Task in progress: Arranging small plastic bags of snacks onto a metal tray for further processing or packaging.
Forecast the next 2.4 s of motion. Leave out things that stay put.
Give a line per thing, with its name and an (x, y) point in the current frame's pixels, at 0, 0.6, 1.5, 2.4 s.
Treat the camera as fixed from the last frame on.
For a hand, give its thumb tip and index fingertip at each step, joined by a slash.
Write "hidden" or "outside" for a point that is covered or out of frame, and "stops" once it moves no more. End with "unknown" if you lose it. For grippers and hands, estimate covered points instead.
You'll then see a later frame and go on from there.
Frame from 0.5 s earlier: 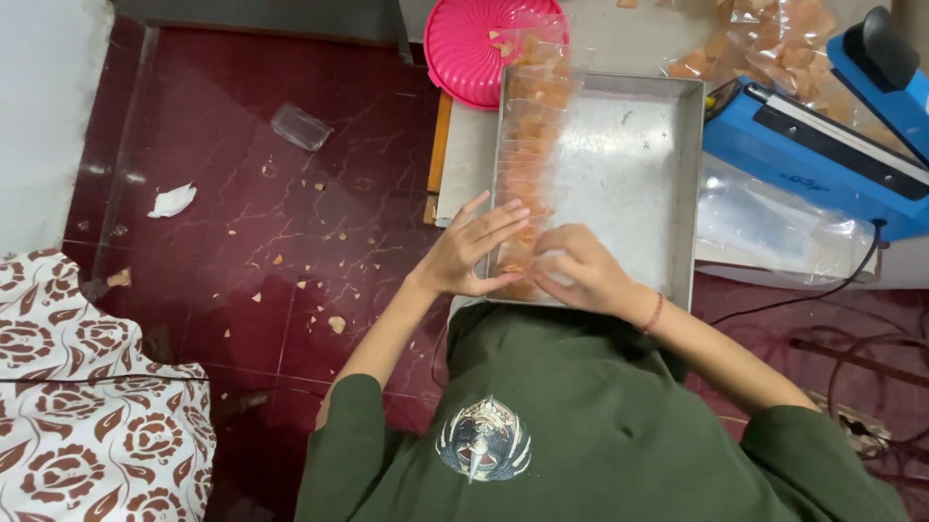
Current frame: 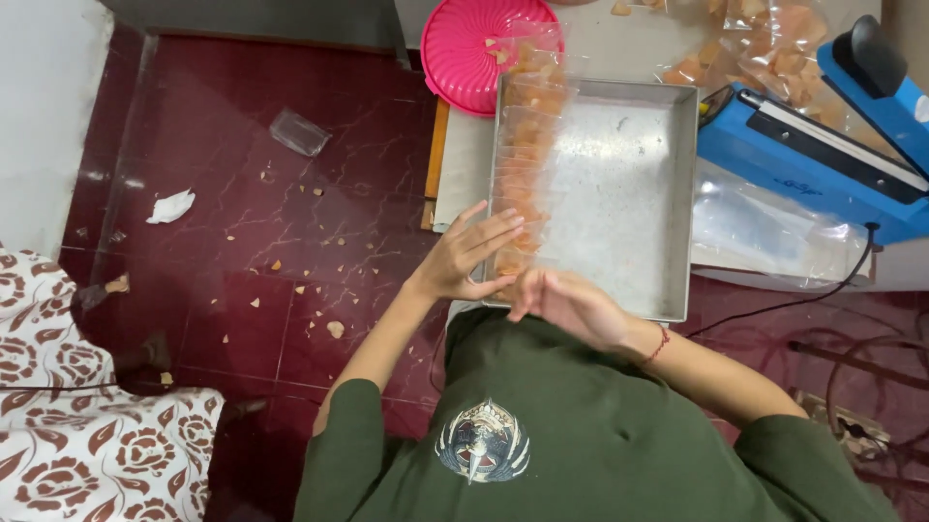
left hand: (519, 277)/(524, 234) (514, 265)/(518, 220) (490, 276)/(479, 228) (626, 30)/outside
right hand: (547, 276)/(523, 303) (507, 291)/(502, 299) (557, 254)/(547, 267) outside

